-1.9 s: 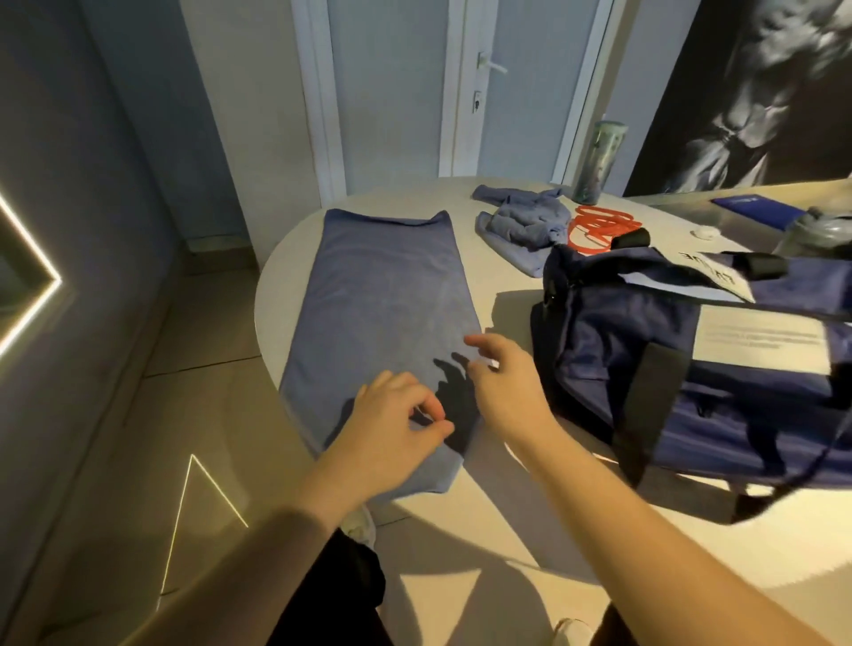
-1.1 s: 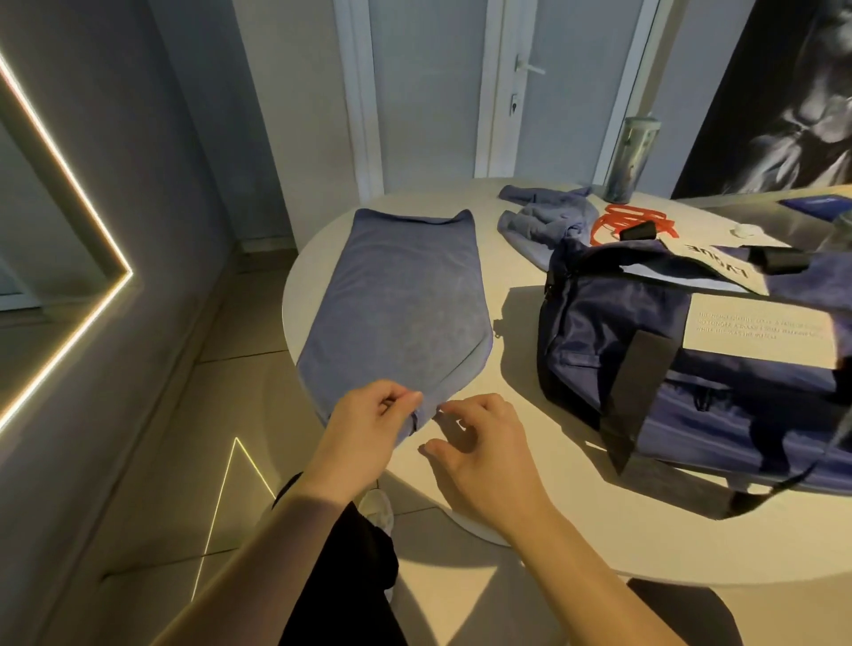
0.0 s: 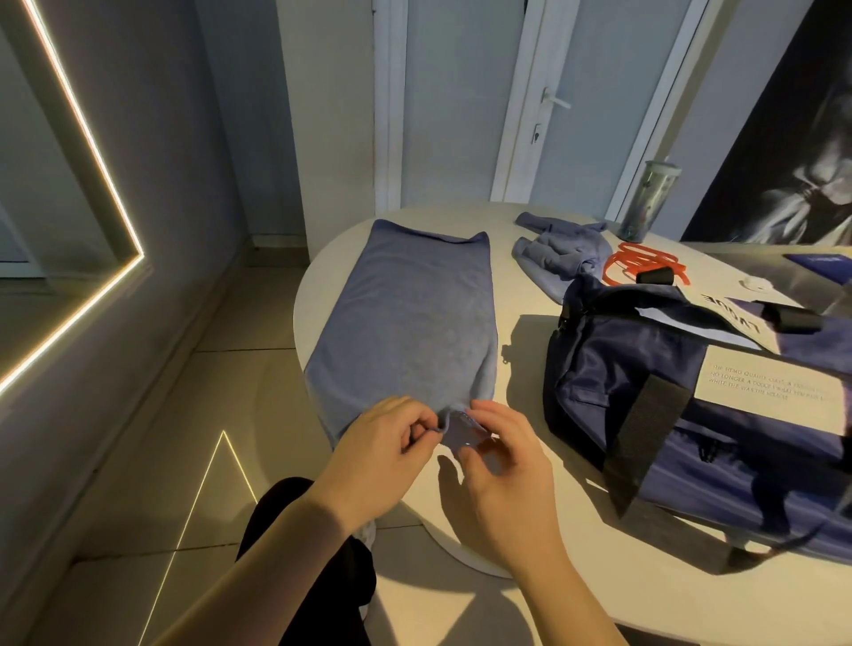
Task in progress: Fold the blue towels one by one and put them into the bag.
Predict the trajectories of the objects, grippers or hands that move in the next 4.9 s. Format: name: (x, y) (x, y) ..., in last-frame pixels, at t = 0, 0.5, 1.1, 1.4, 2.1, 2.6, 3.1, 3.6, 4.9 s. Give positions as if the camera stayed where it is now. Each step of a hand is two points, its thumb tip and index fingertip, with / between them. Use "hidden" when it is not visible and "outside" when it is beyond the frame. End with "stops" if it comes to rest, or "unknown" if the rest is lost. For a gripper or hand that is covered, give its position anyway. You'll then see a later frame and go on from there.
blue yoga towel: (410, 333) (417, 336) (413, 369) (411, 348) (431, 323) (430, 332) (428, 271) (421, 155) (416, 273)
left hand: (439, 432)/(433, 436) (355, 444)/(372, 429) (291, 410)/(298, 410) (327, 277)/(332, 287) (383, 230)/(382, 235) (388, 244)/(386, 249) (374, 168)/(363, 173) (313, 19)/(312, 16) (319, 261)/(326, 261)
right hand: (465, 451)/(462, 415) (523, 419)/(513, 411) (528, 415)/(514, 414) (507, 296)/(497, 293) (492, 235)/(493, 237) (492, 254)/(494, 258) (522, 185)/(514, 189) (575, 47)/(564, 43) (529, 273)/(524, 272)

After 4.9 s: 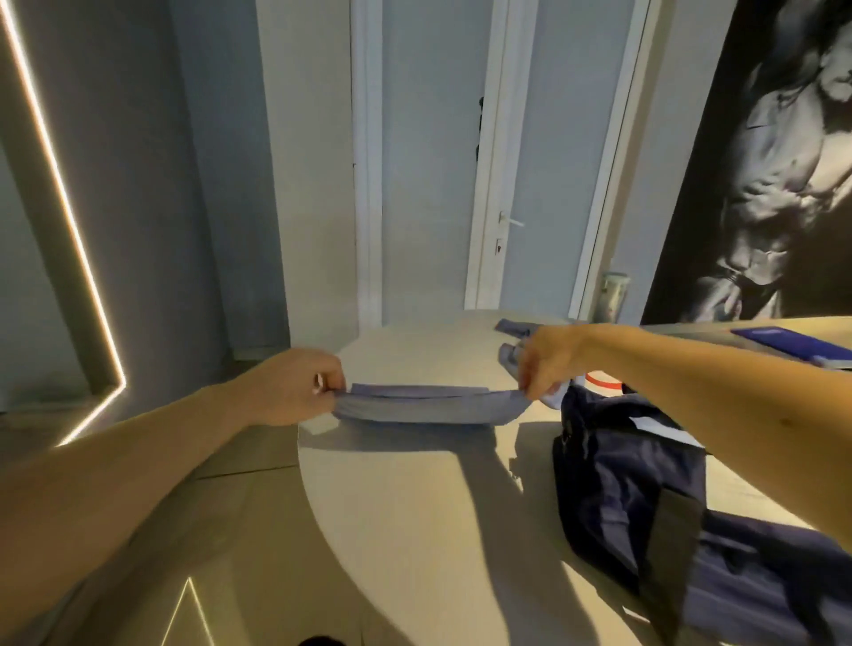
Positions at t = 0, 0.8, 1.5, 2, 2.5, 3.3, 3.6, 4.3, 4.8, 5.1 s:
blue yoga towel: (426, 405) (426, 492) (420, 482) (425, 486) (425, 490) (415, 448) (418, 453) (410, 452) (409, 451) (408, 466)
left hand: (333, 401)/(339, 400) (381, 418)/(380, 423) (386, 467)/(380, 458) (308, 588)/(327, 565) (306, 578)/(315, 565) (340, 396)/(341, 393) (348, 405)/(349, 399) (382, 453)/(367, 427) (475, 509)/(471, 462) (477, 544)/(454, 505)
right hand: (530, 397)/(526, 398) (450, 412)/(459, 403) (460, 440)/(468, 439) (534, 575)/(521, 544) (534, 561)/(522, 559) (495, 400)/(491, 400) (490, 410)/(490, 412) (441, 429)/(450, 419) (485, 426)/(486, 422) (491, 442)/(500, 453)

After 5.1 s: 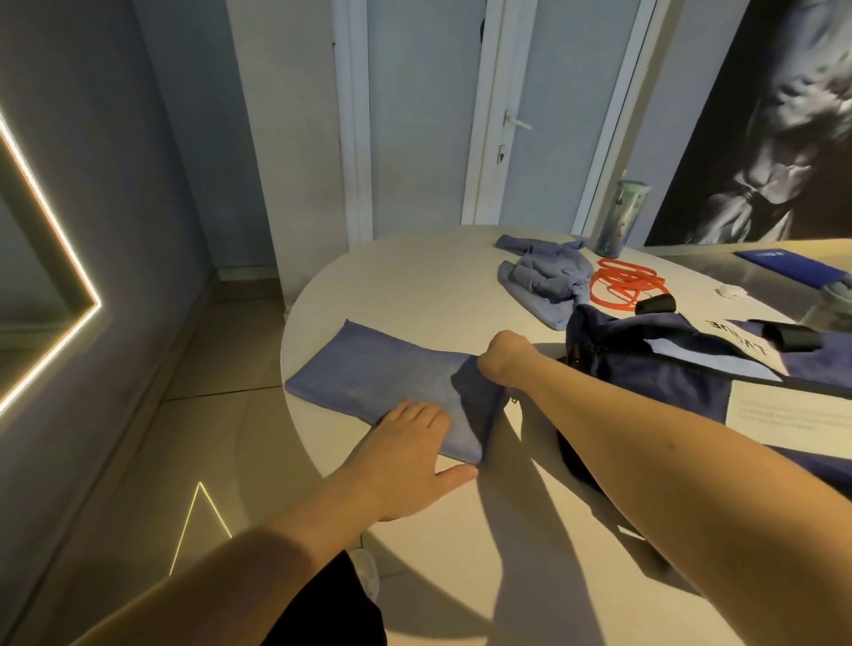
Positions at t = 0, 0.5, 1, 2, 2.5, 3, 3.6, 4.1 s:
blue yoga towel: (399, 386) (404, 462) (407, 446) (383, 402) (378, 409) (384, 421) (420, 367) (751, 323)
left hand: (472, 465)/(448, 426) (409, 610)/(412, 528) (399, 515)/(398, 502) (333, 355)/(332, 350) (361, 394)/(353, 372) (374, 395)/(341, 393) (424, 344)/(390, 340) (770, 272)/(739, 247)
right hand: (489, 362)/(498, 373) (497, 505)/(494, 468) (513, 531)/(474, 473) (413, 349)/(424, 342) (391, 373)/(395, 359) (422, 395)/(457, 389) (461, 354)/(486, 325) (803, 259)/(767, 293)

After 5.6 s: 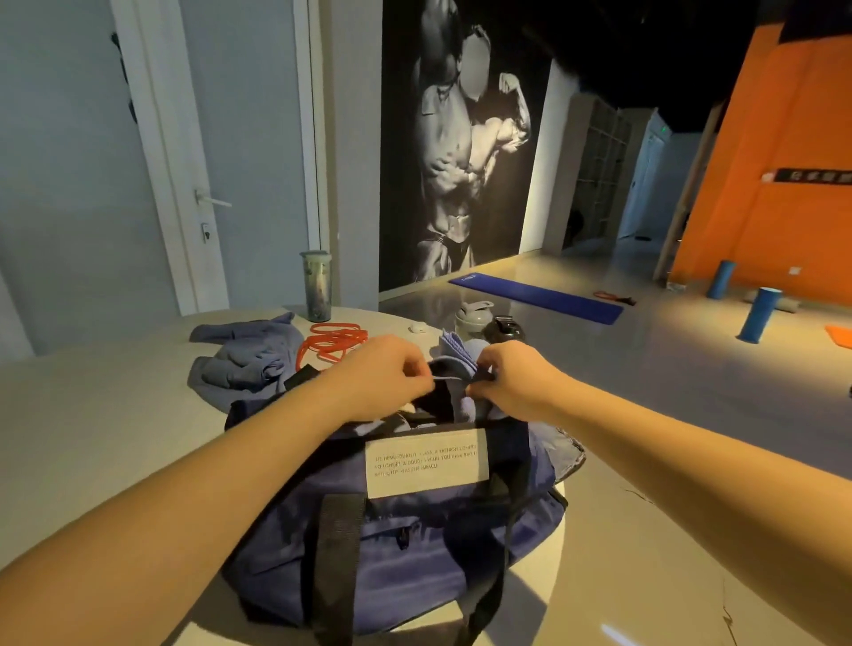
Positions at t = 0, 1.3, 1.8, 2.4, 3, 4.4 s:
blue yoga towel: (462, 353) (432, 375) (462, 405) (456, 401) hidden hidden
navy duffel bag: (406, 499) (403, 495) (404, 496) (404, 484) (405, 491) (404, 441)
left hand: (436, 382)/(435, 389) (435, 298)/(430, 302) (442, 392)/(461, 383) (420, 391)/(439, 375) (472, 462)/(441, 452) (170, 362)/(159, 379)
right hand: (470, 383)/(468, 374) (428, 399)/(451, 378) (492, 412)/(471, 394) (489, 407)/(473, 404) (471, 398)/(470, 403) (277, 317)/(278, 326)

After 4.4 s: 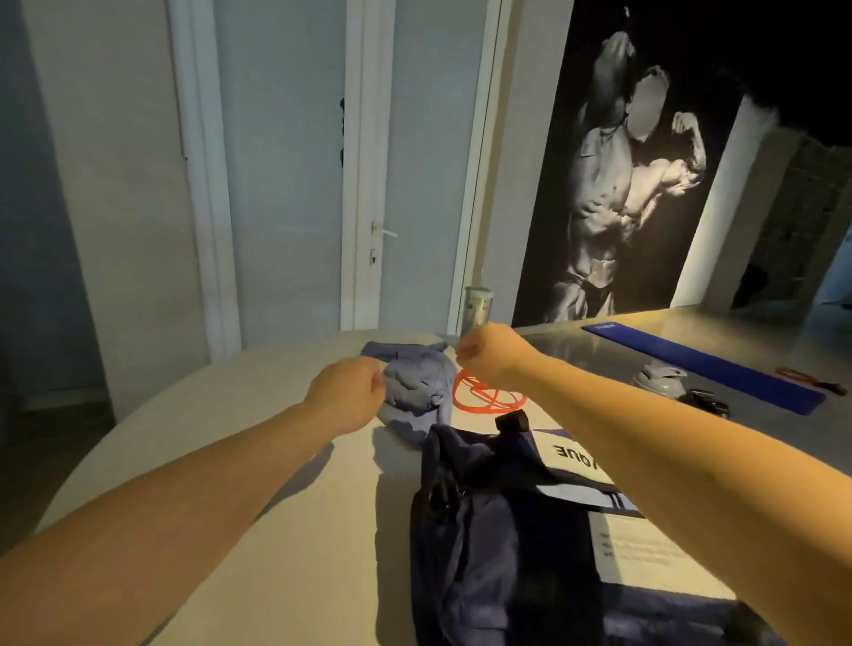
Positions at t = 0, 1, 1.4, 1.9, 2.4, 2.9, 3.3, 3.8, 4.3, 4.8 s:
blue yoga towel: (415, 380) (401, 345) (347, 333) (304, 481) (224, 442) (235, 398) (244, 437) (248, 467) (106, 407) outside
left hand: (376, 382)/(369, 396) (393, 313)/(386, 318) (317, 260)/(321, 277) (276, 314)/(280, 310) (230, 157)/(215, 177) (206, 137)/(174, 139) (154, 194)/(155, 187) (148, 190)/(183, 171) outside outside
right hand: (471, 356)/(467, 365) (410, 303)/(410, 308) (375, 225)/(379, 235) (304, 209)/(309, 224) (261, 206)/(267, 206) (350, 143)/(335, 164) (311, 202)/(294, 208) (289, 248)/(244, 238) (208, 260)/(205, 252) (293, 62)/(301, 103)

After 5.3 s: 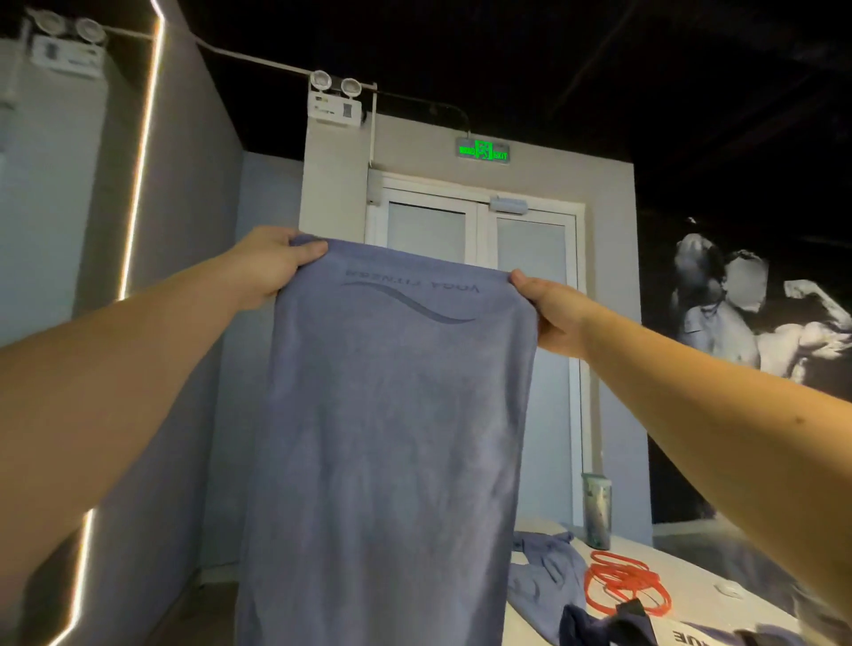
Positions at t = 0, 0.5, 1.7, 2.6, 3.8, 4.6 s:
blue yoga towel: (389, 459) (423, 509) outside outside outside outside
left hand: (324, 247)/(329, 252) (352, 352)/(344, 357) (387, 567)/(376, 566) outside outside outside
right hand: (512, 274)/(492, 289) (489, 356)/(488, 360) (463, 564)/(469, 545) outside outside outside

